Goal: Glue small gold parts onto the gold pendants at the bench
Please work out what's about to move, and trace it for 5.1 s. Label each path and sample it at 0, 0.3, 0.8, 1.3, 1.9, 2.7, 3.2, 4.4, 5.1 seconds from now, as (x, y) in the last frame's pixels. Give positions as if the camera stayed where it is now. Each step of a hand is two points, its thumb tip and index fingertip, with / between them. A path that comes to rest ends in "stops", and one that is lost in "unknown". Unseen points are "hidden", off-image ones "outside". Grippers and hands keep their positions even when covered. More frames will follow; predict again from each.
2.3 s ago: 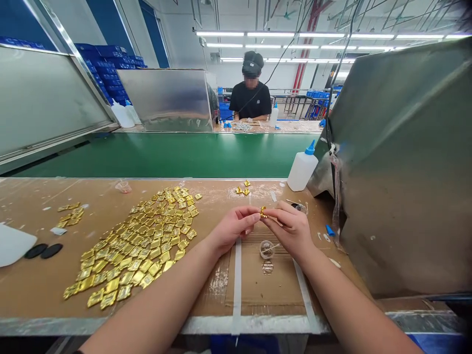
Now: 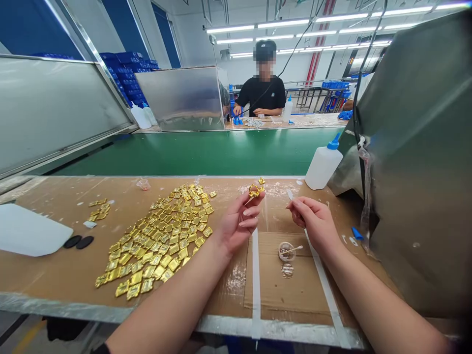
square gold pendant: (212, 194) (212, 194) (213, 195) (214, 196) (237, 207) (280, 228) stops
thin wooden glue stick: (293, 250) (293, 250) (293, 250) (290, 247) (286, 243) (286, 222) (286, 223) (287, 238) (285, 223)
left hand: (252, 191)/(259, 192) (263, 204)/(260, 202) (235, 193)/(233, 191) (216, 199)/(212, 197) (286, 223)/(285, 212) (286, 238)/(281, 228) stops
right hand: (292, 200)/(288, 210) (295, 196)/(289, 206) (294, 203)/(294, 217) (296, 250)/(318, 251) (291, 246)/(306, 247) (291, 215)/(305, 224) (291, 217)/(304, 225) (291, 239)/(308, 240) (290, 217)/(304, 226)

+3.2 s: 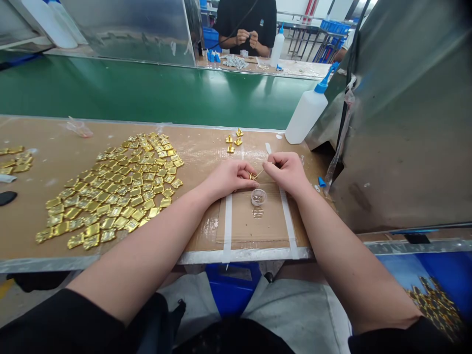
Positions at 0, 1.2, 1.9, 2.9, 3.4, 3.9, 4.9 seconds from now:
square gold pendant: (253, 178) (252, 175) (252, 176) (264, 174) (267, 175) (272, 176) (248, 155)
thin wooden glue stick: (260, 172) (260, 185) (259, 172) (260, 192) stops
right hand: (266, 165)/(278, 172) (264, 185)/(279, 185) (265, 166)/(277, 173) (284, 202)/(303, 210) (461, 160)/(464, 168) outside (276, 136)/(273, 145)

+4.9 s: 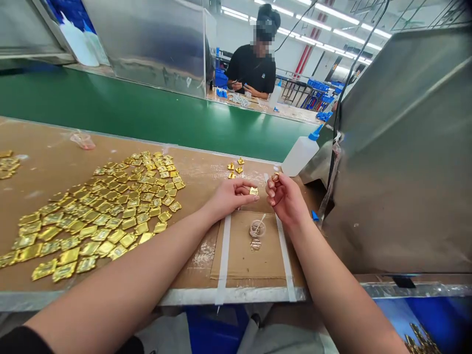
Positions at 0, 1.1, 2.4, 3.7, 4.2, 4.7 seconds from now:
square gold pendant: (254, 191) (255, 191) (251, 186) (255, 205) (256, 209) (260, 199)
small gold ornament part: (275, 177) (273, 170) (262, 172) (254, 198) (254, 202) (261, 192)
left hand: (260, 199)/(257, 190) (260, 198)/(257, 188) (257, 192)/(253, 182) (255, 214)/(255, 210) (255, 216)/(257, 213) (262, 202)/(258, 200)
right hand: (278, 175)/(275, 181) (285, 172)/(268, 169) (267, 190)/(257, 172) (255, 213)/(247, 201) (253, 214)/(247, 206) (260, 202)/(256, 197)

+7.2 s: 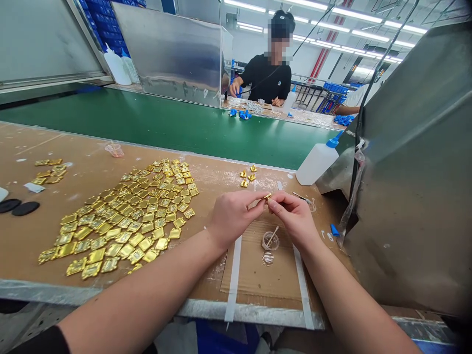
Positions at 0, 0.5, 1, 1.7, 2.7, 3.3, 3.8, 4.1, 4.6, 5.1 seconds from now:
square gold pendant: (267, 199) (263, 198) (267, 202) (270, 202) (269, 217) (236, 184) stops
square gold pendant: hidden hidden hidden hidden hidden hidden hidden hidden (196, 191) (261, 202)
thin wooden glue stick: (273, 235) (273, 235) (273, 235) (273, 235) (273, 235) (273, 235) (273, 235) (273, 235) (272, 235) (277, 222)
small gold ornament part: (268, 196) (263, 196) (268, 199) (271, 198) (270, 211) (236, 181) (238, 186) stops
left hand: (265, 202)/(270, 196) (266, 200)/(266, 194) (269, 201)/(263, 192) (266, 203)/(270, 197) (264, 220)/(247, 229) (234, 187)/(233, 190) unknown
right hand: (267, 201)/(269, 209) (271, 209)/(267, 190) (272, 204)/(270, 199) (272, 201)/(266, 204) (283, 224)/(272, 209) (275, 200)/(281, 215) (269, 222)/(286, 231) (274, 230)/(293, 236) (277, 232)/(292, 236) (284, 209)/(296, 221)

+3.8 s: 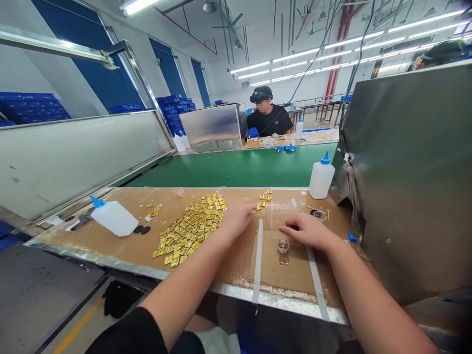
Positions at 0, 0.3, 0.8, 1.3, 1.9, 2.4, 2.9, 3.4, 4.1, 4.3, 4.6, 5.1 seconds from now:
square gold pendant: hidden hidden (227, 213) (273, 215) (276, 217) stops
thin wooden glue stick: (285, 243) (285, 243) (283, 239) (285, 228) (285, 215) (284, 216) (283, 216) (283, 223) (284, 217) stops
right hand: (279, 229)/(296, 236) (284, 236)/(299, 239) (286, 236)/(296, 237) (288, 217)/(299, 226) (292, 208)/(297, 219) (289, 208)/(294, 220) (287, 209)/(293, 220) (287, 215)/(298, 224) (289, 210)/(296, 222) (288, 208)/(293, 220) stops

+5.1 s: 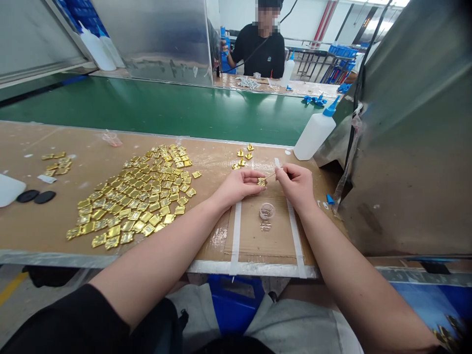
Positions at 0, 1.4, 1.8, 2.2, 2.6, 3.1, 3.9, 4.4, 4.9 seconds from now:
thin wooden glue stick: (270, 176) hidden (267, 206) stops
small gold ornament part: hidden hidden hidden hidden hidden (372, 267) (290, 155) (287, 153) (287, 158)
right hand: (277, 170)/(283, 184) (265, 193)/(282, 201) outside (436, 208)/(426, 204) outside/(469, 213) (403, 279)/(369, 282) (294, 152)/(286, 156) (290, 154)/(283, 154) (290, 155)/(282, 160)

